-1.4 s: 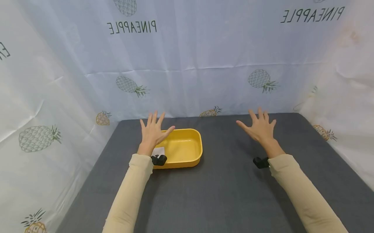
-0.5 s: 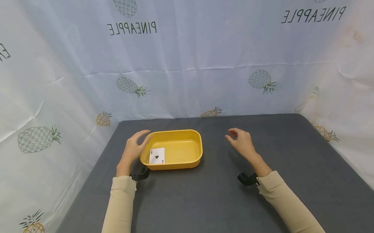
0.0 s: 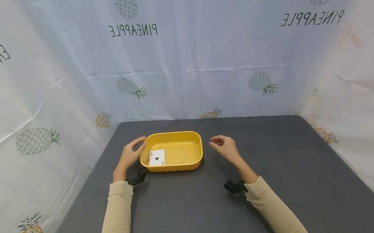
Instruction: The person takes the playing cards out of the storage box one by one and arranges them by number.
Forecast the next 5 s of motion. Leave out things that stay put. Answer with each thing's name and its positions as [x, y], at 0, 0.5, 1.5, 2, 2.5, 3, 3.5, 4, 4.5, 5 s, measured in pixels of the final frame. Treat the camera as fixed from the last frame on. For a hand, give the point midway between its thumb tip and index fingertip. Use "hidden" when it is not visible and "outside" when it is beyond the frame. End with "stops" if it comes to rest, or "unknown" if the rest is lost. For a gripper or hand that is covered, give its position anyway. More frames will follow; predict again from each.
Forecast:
ace of clubs playing card: [157, 158] [157, 158] [157, 158] [156, 156] [156, 155] [159, 156] [159, 154] [163, 151] [177, 137] [194, 129]
right hand: [211, 143] [190, 146] [163, 159] [161, 159] [159, 159] [164, 160] [163, 159] [168, 155] [184, 142] [200, 133]

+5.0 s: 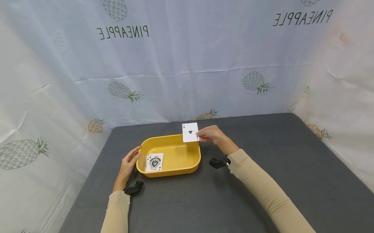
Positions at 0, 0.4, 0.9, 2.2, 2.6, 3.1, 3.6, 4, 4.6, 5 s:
ace of clubs playing card: [191, 132] [203, 129] [210, 132] [211, 135] stops
right hand: [197, 135] [209, 133] [216, 134] [217, 137] [205, 140] [188, 146] [173, 152] [166, 158] [162, 161] [159, 161]

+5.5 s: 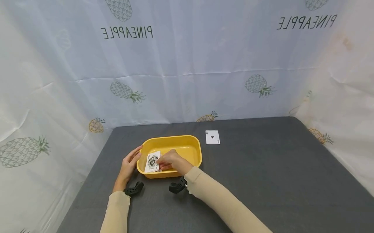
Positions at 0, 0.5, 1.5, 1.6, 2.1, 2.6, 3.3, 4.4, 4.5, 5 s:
ace of spades playing card: [153, 162] [156, 161] [156, 164] [156, 163] [160, 157] [169, 150] [185, 140] [217, 134] [220, 133] [231, 133]
right hand: [155, 164] [159, 164] [161, 166] [161, 165] [166, 158] [174, 152] [191, 141] [225, 136] [227, 136] [239, 136]

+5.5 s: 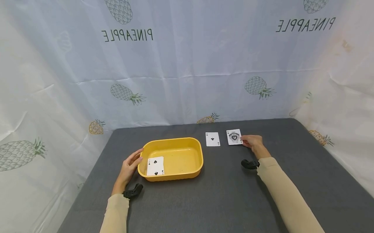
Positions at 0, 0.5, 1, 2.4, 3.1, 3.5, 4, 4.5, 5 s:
right hand: [244, 138] [243, 139] [244, 138] [222, 145] [203, 150] [193, 152] [180, 157] [168, 163] [164, 168]

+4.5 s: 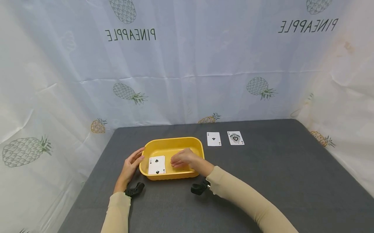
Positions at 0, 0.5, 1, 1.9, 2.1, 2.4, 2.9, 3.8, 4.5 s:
two of spades playing card: [157, 166] [157, 166] [157, 166] [155, 164] [155, 164] [156, 164] [160, 162] [179, 152] [207, 148]
right hand: [170, 162] [166, 166] [162, 168] [159, 167] [159, 168] [160, 167] [165, 165] [186, 154] [215, 152]

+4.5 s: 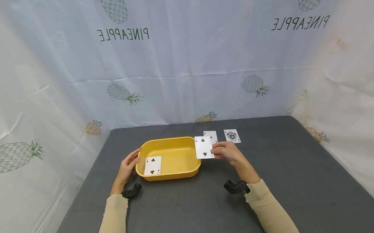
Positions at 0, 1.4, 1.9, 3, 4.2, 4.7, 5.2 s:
two of spades playing card: [204, 147] [212, 156] stops
right hand: [211, 151] [220, 159] [220, 159] [193, 154] [162, 166] [158, 167] [156, 166]

